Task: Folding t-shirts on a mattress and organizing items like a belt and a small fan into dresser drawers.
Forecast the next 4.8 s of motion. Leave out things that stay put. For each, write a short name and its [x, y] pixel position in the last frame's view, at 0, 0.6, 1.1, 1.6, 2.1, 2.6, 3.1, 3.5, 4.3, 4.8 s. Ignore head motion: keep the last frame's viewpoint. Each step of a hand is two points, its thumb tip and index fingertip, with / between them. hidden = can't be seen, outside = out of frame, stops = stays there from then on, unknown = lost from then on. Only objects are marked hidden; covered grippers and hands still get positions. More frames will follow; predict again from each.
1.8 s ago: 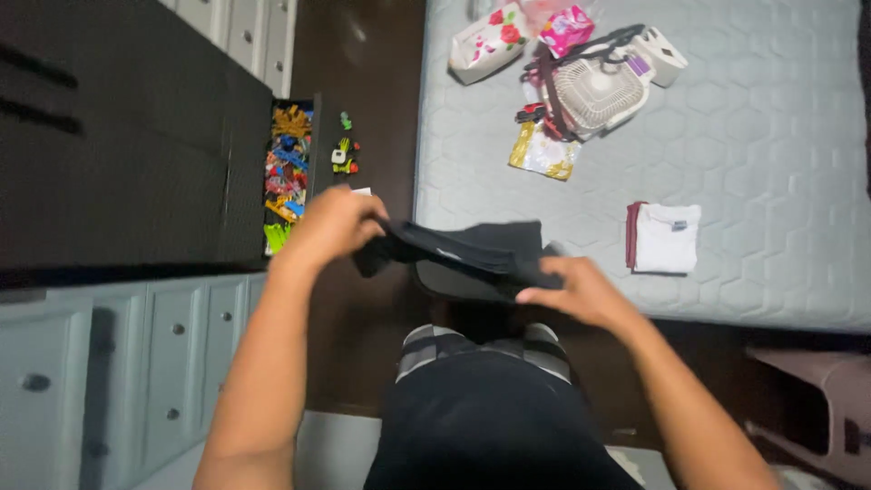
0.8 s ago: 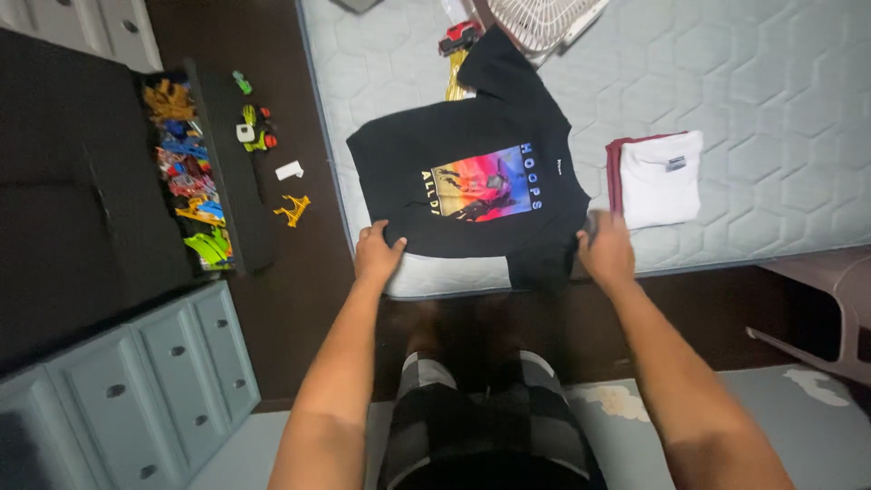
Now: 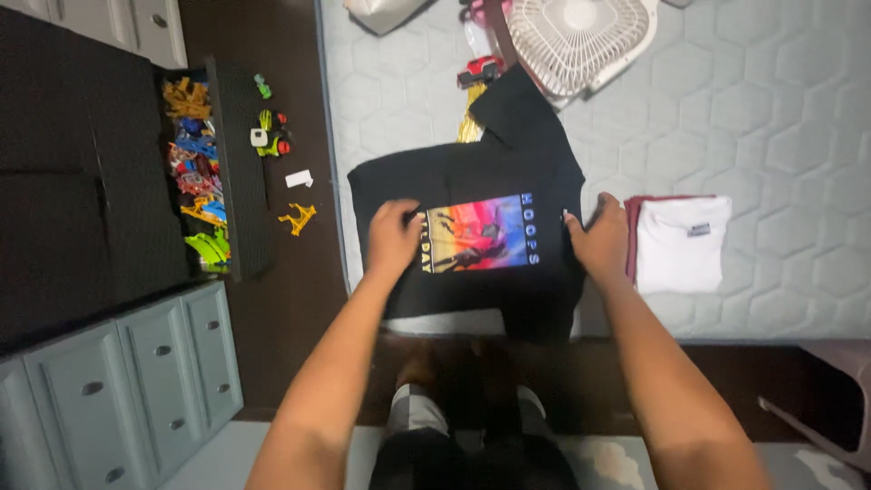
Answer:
black graphic t-shirt: [470, 229] [480, 236] [474, 237] [479, 227] [476, 237] [460, 175] [450, 210] [467, 224] [467, 222] [465, 256]
red toy car: [479, 72] [460, 42] [464, 51] stops
left hand: [417, 217]/[413, 205] [465, 88]/[442, 57] [374, 183]/[360, 177] [379, 173]/[364, 171] [363, 183]/[365, 187] [247, 157]/[215, 110] [312, 256]/[294, 214] [363, 297]/[365, 274] [358, 192]/[351, 159] [351, 266]/[358, 260]
right hand: [569, 214]/[607, 192] [581, 252]/[593, 251] [572, 175]/[595, 169] [589, 181]/[613, 166] [608, 182]/[625, 178] [681, 135]/[699, 123] [617, 259]/[628, 237] [585, 297]/[584, 281] [544, 153]/[560, 126] [580, 245]/[603, 249]

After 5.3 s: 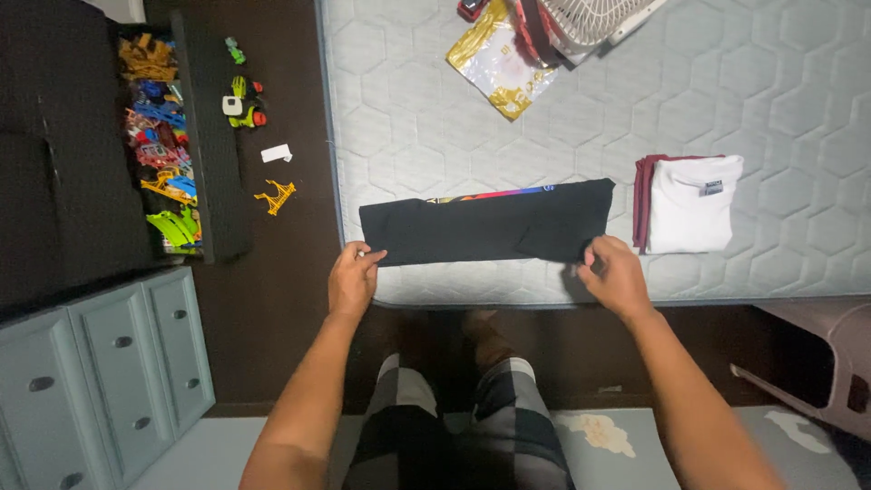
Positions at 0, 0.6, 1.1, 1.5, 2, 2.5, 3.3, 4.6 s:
black graphic t-shirt: [490, 226] [485, 220] [487, 218] [485, 220] [487, 215] [487, 222] [524, 212] [600, 207]
left hand: [374, 265]/[384, 254] [392, 247]/[375, 244] [511, 236]/[509, 219] [530, 223]/[532, 207] [400, 219]/[360, 198] [392, 238]/[369, 229] [468, 209]/[444, 200] [610, 209]/[587, 196]
right hand: [582, 265]/[597, 261] [581, 238]/[570, 218] [576, 210]/[607, 197] [596, 227]/[608, 221] [486, 234]/[490, 210] [428, 236]/[436, 209] [520, 214]/[536, 206] [622, 209]/[596, 217]

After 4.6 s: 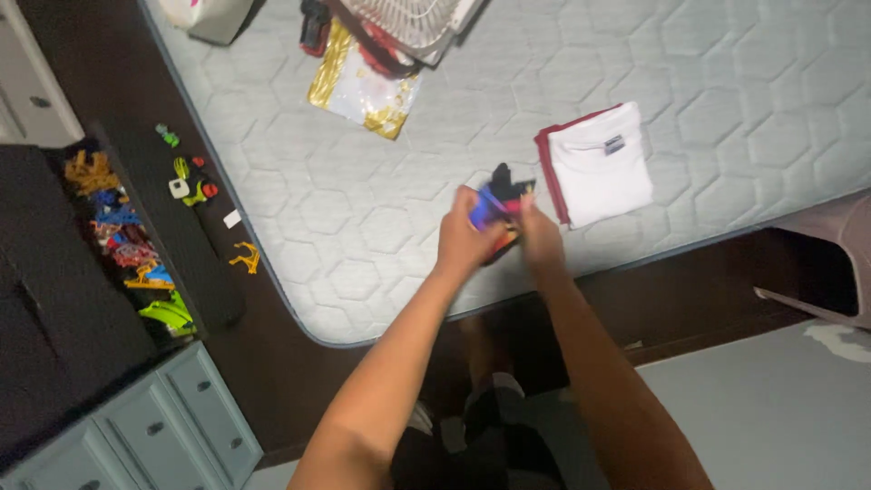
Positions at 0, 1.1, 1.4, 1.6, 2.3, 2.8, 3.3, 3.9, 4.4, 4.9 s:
black graphic t-shirt: [501, 208] [623, 163] [628, 149] [632, 158] [593, 171] [379, 303] outside outside outside outside
stack of folded white and maroon shirts: [596, 165] [596, 165] [596, 165] [596, 165] [591, 183] [419, 353] outside outside outside outside
left hand: [503, 213]/[479, 204] [614, 191]/[576, 167] [620, 187]/[587, 163] [606, 199]/[595, 196] [588, 169]/[542, 167] [388, 342]/[375, 284] outside outside outside outside
right hand: [527, 201]/[509, 214] [634, 192]/[643, 192] [647, 185]/[656, 179] [655, 184]/[664, 168] [616, 179]/[604, 171] [407, 300]/[405, 279] outside outside outside [82, 477]/[100, 472]

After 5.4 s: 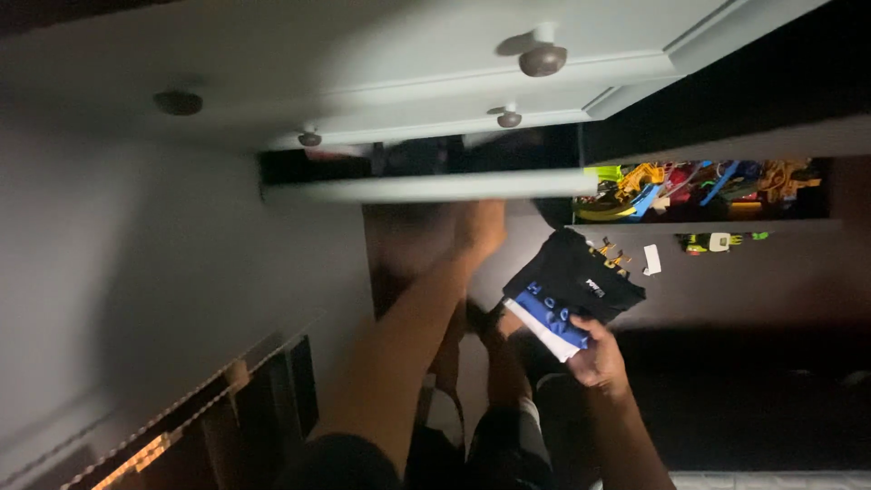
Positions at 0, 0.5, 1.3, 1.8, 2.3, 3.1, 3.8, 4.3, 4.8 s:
black graphic t-shirt: [572, 286] [565, 293] [395, 221] [356, 185] [361, 194] [343, 158] hidden hidden hidden
stack of folded white and maroon shirts: [540, 331] [539, 340] [406, 270] [358, 213] [364, 217] [348, 180] hidden hidden hidden
light blue lower clothes drawer: [429, 188] [438, 241] [471, 241] [471, 241] [471, 241] [450, 197] [429, 114] stops
left hand: [494, 208]/[495, 195] [474, 274]/[476, 246] [346, 179]/[358, 187] [349, 146]/[354, 142] [344, 147]/[349, 146] [392, 205]/[385, 204] [623, 353]/[631, 315] outside outside
right hand: [576, 319]/[566, 315] [574, 323]/[563, 317] [410, 232]/[410, 236] [348, 179]/[343, 187] [383, 183]/[401, 197] [492, 202]/[486, 199] [758, 408]/[754, 389] outside outside

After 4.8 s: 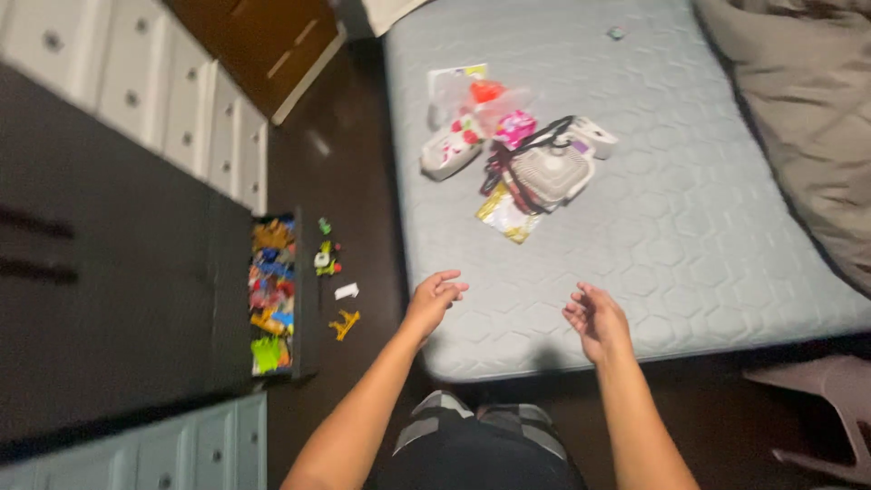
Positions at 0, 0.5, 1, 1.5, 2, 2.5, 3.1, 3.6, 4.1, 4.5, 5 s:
small white clip fan: [554, 170] [554, 170] [550, 176] [593, 163] [559, 224] [344, 387] [114, 359] outside hidden hidden hidden
left hand: [457, 287]/[459, 273] [525, 229]/[527, 219] [546, 211]/[543, 206] [544, 217]/[539, 210] [478, 197]/[464, 188] [262, 402]/[250, 378] outside/[58, 428] [48, 388]/[75, 350] unknown
right hand: [587, 287]/[580, 285] [599, 223]/[586, 234] [563, 178]/[552, 190] [605, 163]/[602, 162] [599, 234]/[598, 212] [380, 408]/[360, 361] [214, 345]/[146, 347] [85, 377]/[41, 290] outside unknown

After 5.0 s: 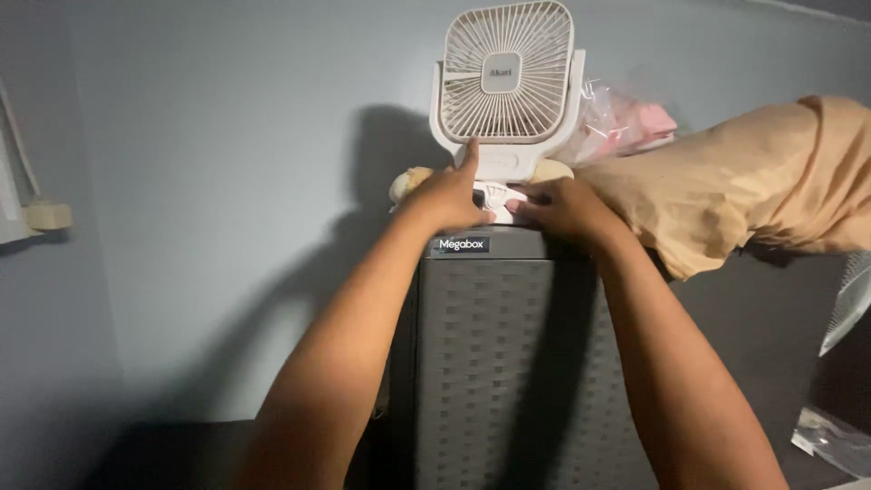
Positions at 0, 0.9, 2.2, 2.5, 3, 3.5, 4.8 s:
small white clip fan: [505, 88] [463, 130] hidden hidden hidden hidden hidden
left hand: [494, 218]/[469, 130] [414, 252]/[398, 219] unknown
right hand: [515, 202]/[521, 189] [540, 300]/[549, 285] unknown

